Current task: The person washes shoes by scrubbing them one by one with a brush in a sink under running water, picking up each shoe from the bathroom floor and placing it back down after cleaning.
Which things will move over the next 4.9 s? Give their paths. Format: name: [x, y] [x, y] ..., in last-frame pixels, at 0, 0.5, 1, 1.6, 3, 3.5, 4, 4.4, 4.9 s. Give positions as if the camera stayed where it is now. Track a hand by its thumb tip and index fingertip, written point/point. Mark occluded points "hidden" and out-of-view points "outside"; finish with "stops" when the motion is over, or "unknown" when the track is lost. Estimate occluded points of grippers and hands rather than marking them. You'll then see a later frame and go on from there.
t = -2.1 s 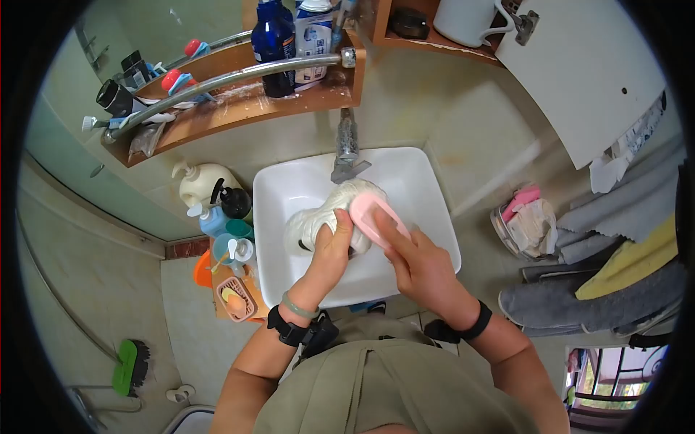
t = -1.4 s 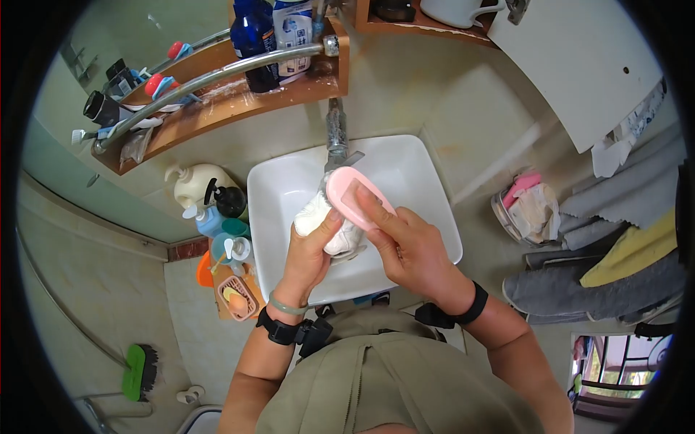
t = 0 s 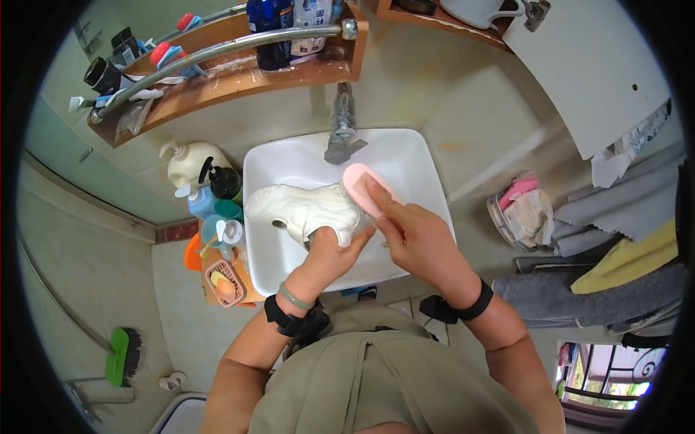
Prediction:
white strap shoe: [304, 210] [296, 204] [309, 192] [312, 198] [295, 186] [325, 181] [311, 187] [302, 175] [288, 172]
pink scrubbing brush: [368, 192] [373, 214] [390, 180] [381, 175] [368, 206] [359, 177] [380, 128] [361, 129] [363, 134]
left hand: [371, 230]/[369, 213] [359, 230]/[363, 212] [361, 235]/[376, 213] [309, 179]/[329, 181] [314, 191]/[315, 189] [350, 189]/[343, 180] [318, 184]/[330, 196] [332, 180]/[333, 183] [319, 174]/[319, 180]
right hand: [388, 221]/[376, 184] [386, 237]/[376, 202] [374, 211]/[392, 156] [361, 207]/[379, 159] [390, 232]/[384, 194] [377, 201]/[373, 162] [375, 150]/[378, 139] [361, 145]/[368, 138] [363, 149]/[370, 144]

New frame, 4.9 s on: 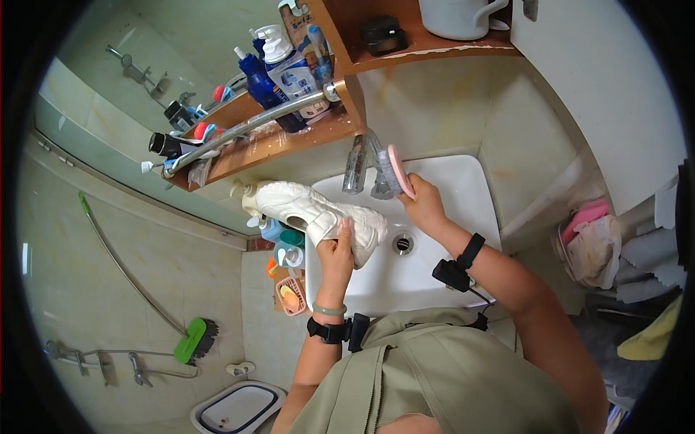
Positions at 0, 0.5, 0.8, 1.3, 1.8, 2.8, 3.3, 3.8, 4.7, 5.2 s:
white strap shoe: [320, 218] [319, 217] [322, 215] [314, 216] [313, 218] [321, 221] [324, 221] [327, 215] [341, 223] [345, 215]
pink scrubbing brush: [396, 175] [392, 212] [372, 217] [377, 234] [368, 215] [384, 213] [387, 219] [384, 219] [390, 216] [395, 215]
left hand: [346, 220]/[351, 223] [349, 217]/[355, 232] [354, 217]/[356, 215] [340, 214]/[353, 229] [341, 210]/[355, 226] [349, 217]/[356, 234] [352, 216]/[360, 239] [376, 230]/[371, 231] [374, 238]/[368, 235] [386, 245]/[375, 229]
right hand: [397, 190]/[405, 184] [404, 225]/[409, 192] [389, 230]/[383, 199] [390, 247]/[386, 214] [383, 232]/[379, 196] [397, 229]/[397, 195] [403, 239]/[402, 203] [405, 236]/[397, 202] [406, 234]/[402, 200] [399, 243]/[396, 196]

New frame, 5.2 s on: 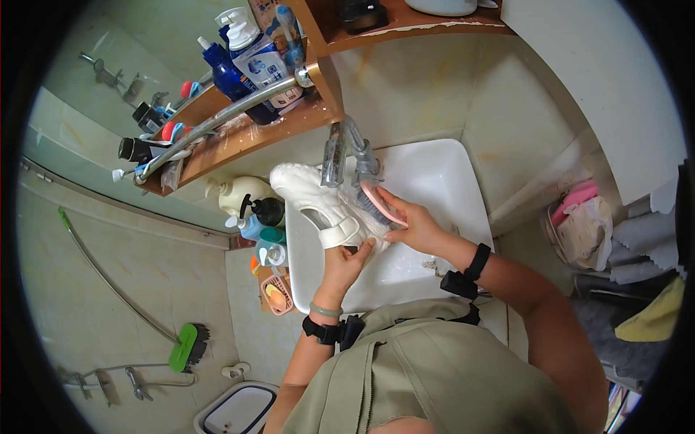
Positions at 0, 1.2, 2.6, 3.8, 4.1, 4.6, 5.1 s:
white strap shoe: [327, 208] [293, 206] [301, 205] [290, 204] [293, 205] [302, 208] [303, 213]
pink scrubbing brush: [380, 205] [388, 215] [380, 183] [376, 186] [378, 189] [376, 199] [373, 197]
left hand: [372, 237]/[360, 221] [338, 209]/[329, 204] [354, 206]/[340, 204] [359, 219]/[343, 205] [358, 209]/[341, 201] [363, 210]/[350, 206] [355, 209]/[345, 200]
right hand: [386, 235]/[380, 185] [399, 231]/[391, 198] [379, 199]/[387, 173] [364, 204]/[372, 189] [370, 210]/[376, 189] [381, 213]/[386, 179] [382, 214]/[388, 176]

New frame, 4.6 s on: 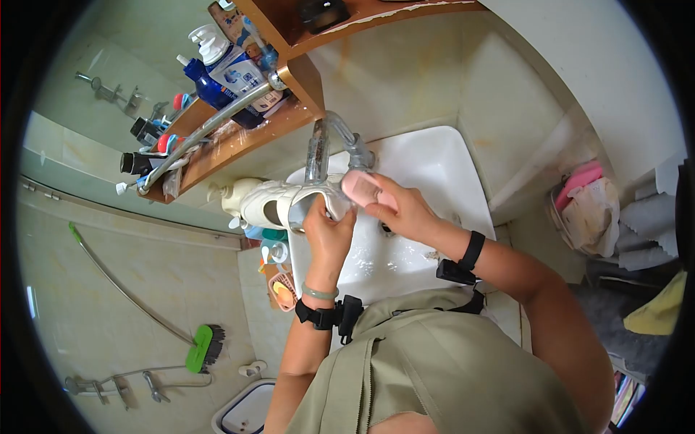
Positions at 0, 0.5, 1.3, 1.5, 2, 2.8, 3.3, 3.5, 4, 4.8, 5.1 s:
white strap shoe: [293, 206] [294, 210] [322, 201] [323, 207] [343, 226] [346, 223] [343, 219] [340, 218] [335, 212] [323, 227] [327, 235]
pink scrubbing brush: [366, 192] [361, 190] [369, 180] [365, 183] [377, 204] [390, 222] [394, 199] [393, 192] [386, 183] [390, 211] [362, 211]
left hand: [353, 204]/[339, 201] [344, 204]/[334, 195] [318, 189]/[313, 185] [311, 188]/[309, 185] [327, 209]/[333, 203] [325, 220]/[325, 212] [315, 192]/[326, 189] [311, 188]/[332, 190] [304, 195]/[329, 196] [308, 210]/[318, 209] [314, 214]/[329, 211]
right hand: [371, 206]/[375, 171] [370, 206]/[375, 169] [373, 196]/[382, 159] [371, 198]/[375, 157] [386, 220]/[378, 179] [388, 253]/[393, 219] [392, 223]/[396, 196] [390, 218]/[394, 191] [388, 201]/[396, 160] [397, 220]/[383, 199] [374, 225]/[363, 193]

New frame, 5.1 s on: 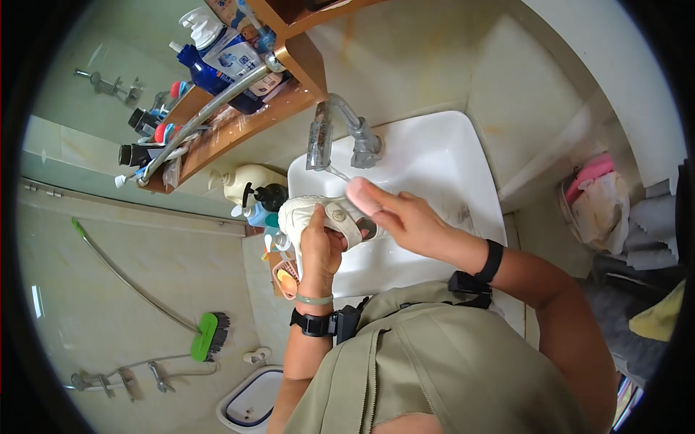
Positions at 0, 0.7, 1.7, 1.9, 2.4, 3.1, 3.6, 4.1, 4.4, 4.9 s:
white strap shoe: [330, 224] [330, 208] [317, 213] [324, 218] [319, 216] [318, 213] [317, 219] [325, 218] [316, 216] [292, 231]
pink scrubbing brush: [367, 199] [362, 231] [408, 193] [399, 197] [394, 187] [376, 188] [402, 182] [383, 177] [365, 193] [388, 191]
left hand: [317, 202]/[333, 198] [292, 198]/[309, 191] [279, 208]/[296, 201] [284, 213]/[302, 206] [276, 202]/[328, 195] [273, 207]/[333, 192] [251, 224]/[316, 201] [257, 223]/[320, 200] [249, 224]/[311, 196] [269, 234]/[304, 209]
right hand: [379, 214]/[368, 179] [377, 240]/[358, 216] [399, 201]/[405, 176] [383, 197]/[389, 193] [374, 188]/[381, 183] [385, 210]/[385, 168] [409, 199]/[408, 165] [392, 195]/[390, 156] [378, 211]/[371, 173] [395, 206]/[394, 168]

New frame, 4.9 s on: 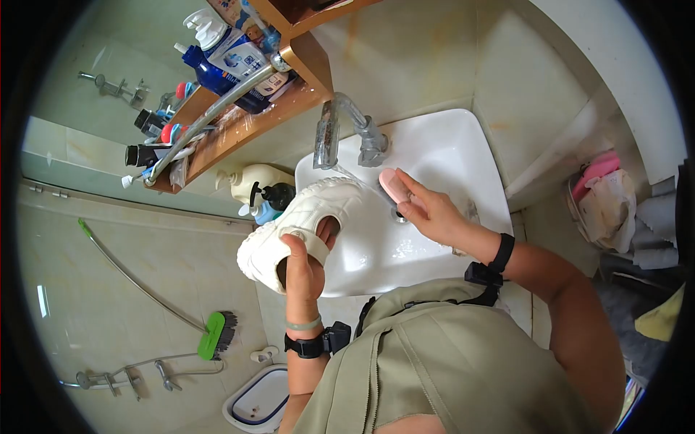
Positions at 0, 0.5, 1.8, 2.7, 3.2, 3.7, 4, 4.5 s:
white strap shoe: [300, 230] [306, 240] [410, 218] [436, 215] [445, 218] [449, 216] [451, 214] [415, 258]
pink scrubbing brush: [395, 190] [374, 193] [463, 185] [481, 172] [483, 169] [493, 167] [498, 166] [423, 189]
left hand: [276, 233]/[312, 208] [316, 236]/[331, 219] [407, 223]/[409, 232] [376, 178]/[380, 174] [364, 182]/[369, 195] [380, 174]/[384, 177] [383, 190]/[373, 206] [331, 280]/[324, 241]
right hand: [402, 205]/[402, 167] [387, 210]/[379, 172] [442, 219]/[449, 184] [460, 202]/[467, 180] [467, 198]/[470, 178] [475, 197]/[479, 177] [478, 199]/[483, 176] [421, 228]/[424, 201]

